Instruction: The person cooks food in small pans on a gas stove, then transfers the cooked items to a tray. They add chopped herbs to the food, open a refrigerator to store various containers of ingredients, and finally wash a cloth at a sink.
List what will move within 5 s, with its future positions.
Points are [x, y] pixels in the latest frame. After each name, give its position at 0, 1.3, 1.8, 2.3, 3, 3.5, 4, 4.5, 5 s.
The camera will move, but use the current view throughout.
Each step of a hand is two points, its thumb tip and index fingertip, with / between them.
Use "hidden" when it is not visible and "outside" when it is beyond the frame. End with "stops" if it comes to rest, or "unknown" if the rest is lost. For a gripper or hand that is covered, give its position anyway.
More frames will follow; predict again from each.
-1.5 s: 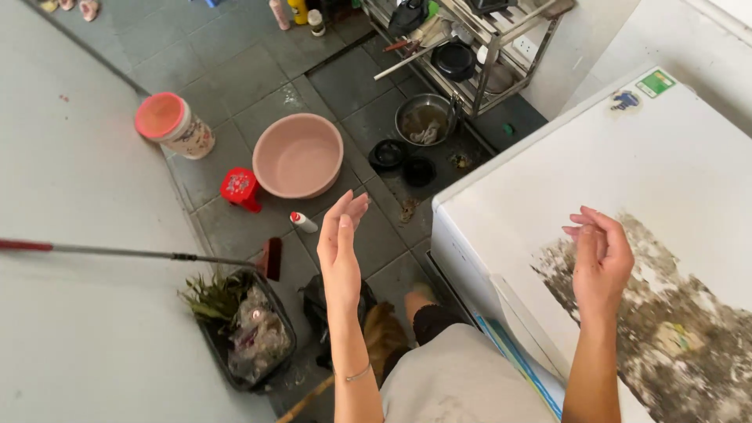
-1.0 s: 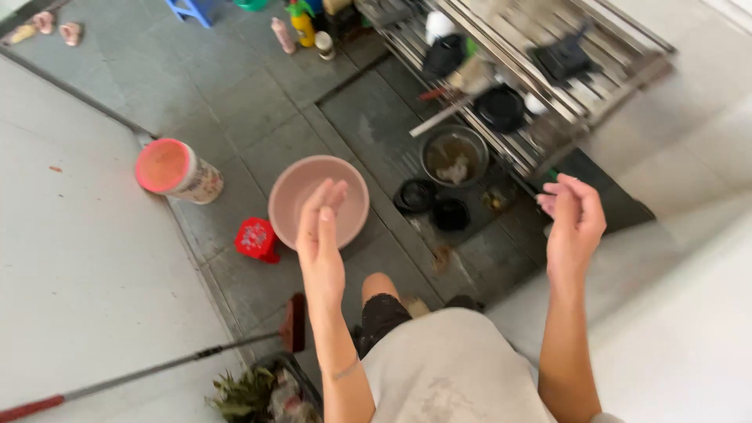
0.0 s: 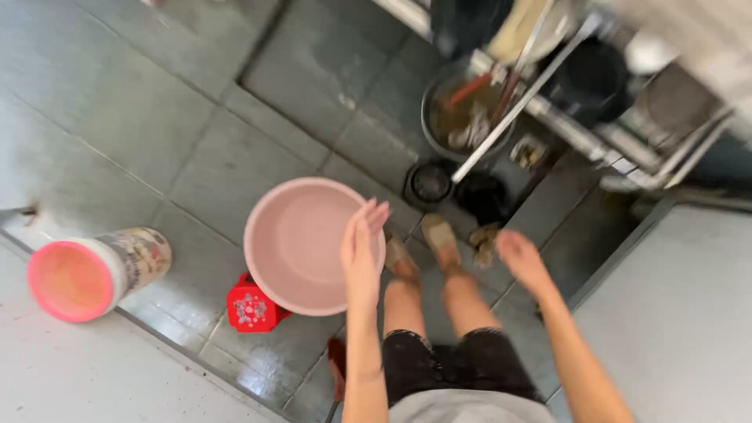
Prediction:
white cloth: hidden [497, 117] [465, 134] [484, 122] [505, 104] [511, 133] [516, 122] [512, 128] [501, 157]
round metal bowl: [466, 112] [466, 112] [466, 112] [466, 112] [470, 131] [475, 133] [470, 132] [470, 122] [475, 116]
left hand: [360, 221]/[372, 203] [443, 132]/[439, 122] [456, 120]/[473, 121] [451, 118]/[442, 118] [436, 122]/[442, 126] [434, 122]/[443, 123] [431, 123]/[444, 120] [451, 127]/[455, 125] [510, 157]/[501, 157]
right hand: [500, 245]/[496, 236] [522, 121]/[519, 113] [466, 143]/[470, 125] [482, 113]/[489, 108] [512, 98]/[508, 99] [530, 123]/[511, 115] [533, 108]/[522, 111] [529, 118]/[515, 120] [512, 162]/[504, 156]

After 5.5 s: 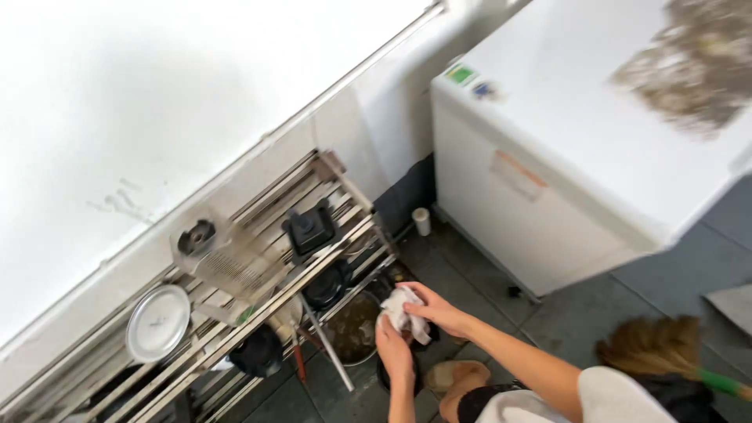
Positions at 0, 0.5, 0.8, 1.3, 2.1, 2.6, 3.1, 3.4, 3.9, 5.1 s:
white cloth: [404, 311] [562, 287] [678, 286] [578, 245] [460, 222] [457, 233] [566, 262] outside outside outside
left hand: [387, 316]/[398, 310] [529, 278]/[525, 276] [620, 264]/[672, 291] [531, 225]/[537, 216] [429, 215]/[444, 211] [432, 227]/[443, 224] [494, 239]/[496, 250] [641, 297]/[616, 283] outside outside
right hand: [405, 307]/[402, 287] [571, 298]/[578, 262] [686, 302]/[704, 279] [607, 257]/[614, 233] [483, 224]/[487, 187] [472, 236]/[478, 205] [568, 273]/[577, 257] outside outside outside

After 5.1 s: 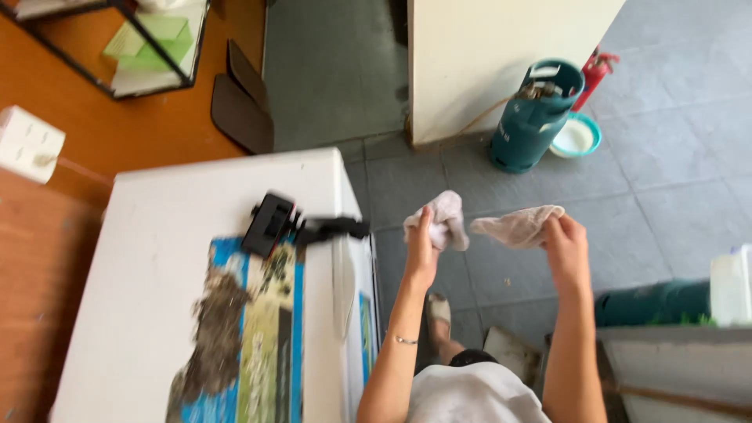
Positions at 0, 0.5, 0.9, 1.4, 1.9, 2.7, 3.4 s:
white cloth: [439, 221] [382, 71] [361, 5] outside outside outside outside
small off-white rag: [519, 227] [448, 78] outside hidden hidden hidden hidden
left hand: [429, 211]/[440, 206] [383, 71]/[385, 73] [340, 1]/[356, 2] outside outside outside outside
right hand: [545, 219]/[538, 221] [455, 61]/[453, 64] outside outside outside outside outside

